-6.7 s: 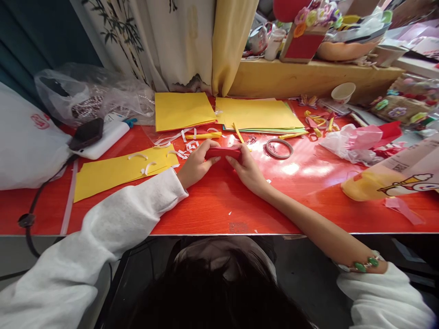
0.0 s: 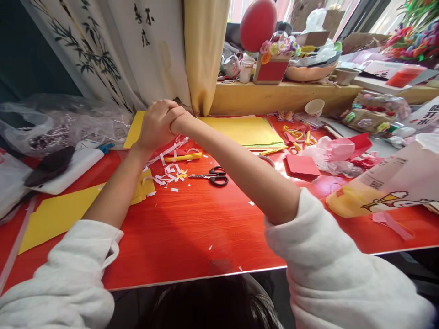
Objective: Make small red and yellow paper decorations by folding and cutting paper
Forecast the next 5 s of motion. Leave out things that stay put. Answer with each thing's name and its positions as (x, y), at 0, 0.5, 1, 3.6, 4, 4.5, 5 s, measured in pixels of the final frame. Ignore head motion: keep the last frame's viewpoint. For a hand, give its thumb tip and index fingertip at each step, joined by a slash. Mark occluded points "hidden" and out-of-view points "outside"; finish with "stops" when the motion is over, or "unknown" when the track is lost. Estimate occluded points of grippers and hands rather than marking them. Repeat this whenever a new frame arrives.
left hand: (187, 125)/(182, 113) (184, 116)/(174, 68) (195, 137)/(194, 133) (220, 152)/(224, 153) (266, 215)/(276, 213) (290, 253)/(295, 241) (275, 221)/(272, 216)

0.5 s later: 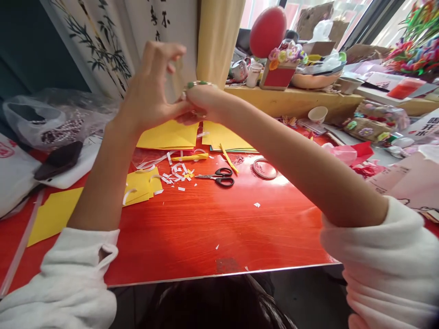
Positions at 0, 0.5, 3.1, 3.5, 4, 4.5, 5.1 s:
left hand: (197, 117)/(191, 72) (203, 139)/(202, 134) (228, 154)/(231, 154) (273, 217)/(282, 215) (296, 254)/(300, 243) (281, 223)/(278, 218) (195, 149)/(195, 151)

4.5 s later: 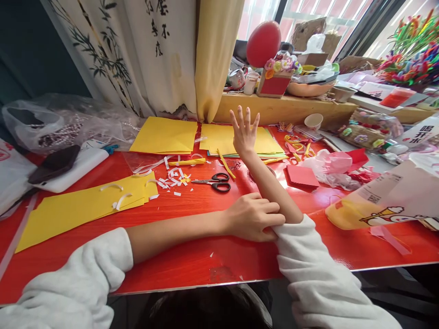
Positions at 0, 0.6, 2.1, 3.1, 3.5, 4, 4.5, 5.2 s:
small red folding paper: hidden hidden (198, 140) (237, 196) (221, 187) (218, 187) (216, 182) (214, 181)
yellow craft knife: (188, 162) (185, 164) (177, 156) stops
left hand: (276, 230)/(273, 225) (192, 154)/(193, 156) (195, 147)/(197, 144) (227, 208)/(230, 207) (219, 181)/(220, 194) (216, 187)/(215, 191) (212, 176)/(208, 188) (210, 173)/(206, 185)
right hand: (240, 132)/(232, 111) (226, 159)/(223, 133) (227, 179)/(228, 160) (236, 169)/(234, 162) (223, 179)/(227, 187) (215, 177)/(212, 186) (218, 188)/(220, 179) (220, 183)/(223, 178)

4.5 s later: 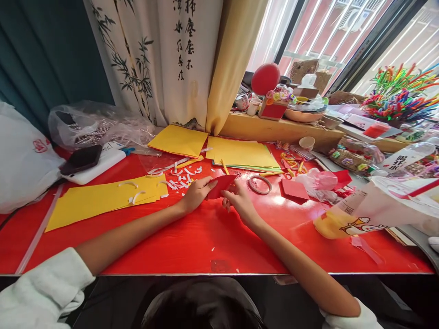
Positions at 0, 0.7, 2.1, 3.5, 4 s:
right hand: (223, 191)/(224, 184) (225, 187)/(227, 183) (219, 189)/(218, 193) (220, 188)/(219, 192) (220, 190)/(230, 170)

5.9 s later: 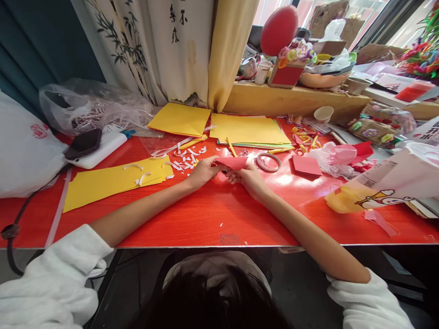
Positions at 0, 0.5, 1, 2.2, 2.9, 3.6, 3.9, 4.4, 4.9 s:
left hand: (228, 165)/(223, 169) (227, 165)/(224, 170) (220, 167)/(220, 170) (224, 169)/(223, 170) (225, 167)/(222, 173) (229, 165)/(225, 168) (222, 169)/(222, 168) (219, 171)/(224, 167) (223, 172)/(227, 166)
right hand: (230, 170)/(229, 171) (229, 167)/(230, 172) (231, 168)/(229, 171) (232, 162)/(232, 171) (233, 162)/(232, 168) (232, 166)/(231, 165) (232, 168)/(233, 159) (231, 172)/(231, 167) (233, 173)/(229, 168)

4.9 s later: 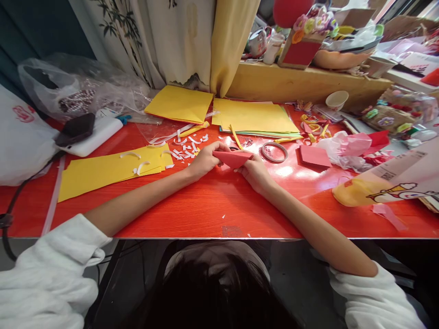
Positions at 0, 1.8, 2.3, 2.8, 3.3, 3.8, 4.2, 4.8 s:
small red folding paper: (233, 158) (215, 167) stops
small stack of yellow sheets: (180, 105) (181, 93) (177, 90) (179, 96) (174, 96) (171, 95) (179, 101) (179, 101)
clear plastic sleeve with white strip: (164, 134) (184, 108) (182, 102) (166, 120) (171, 122) (171, 119) (164, 125) (164, 125)
yellow craft knife: (194, 130) (194, 130) (194, 130) (194, 130) (194, 130) (194, 130) (194, 130) (205, 126)
left hand: (226, 162)/(231, 156) (163, 102)/(165, 113) (167, 100)/(167, 109) (152, 85)/(157, 95) (173, 120)/(175, 125) (166, 116)/(170, 119) (164, 115)/(156, 121) (204, 130)/(208, 130)
right hand: (237, 162)/(233, 157) (228, 167)/(215, 160) (219, 136)/(200, 122) (207, 128)/(195, 125) unknown

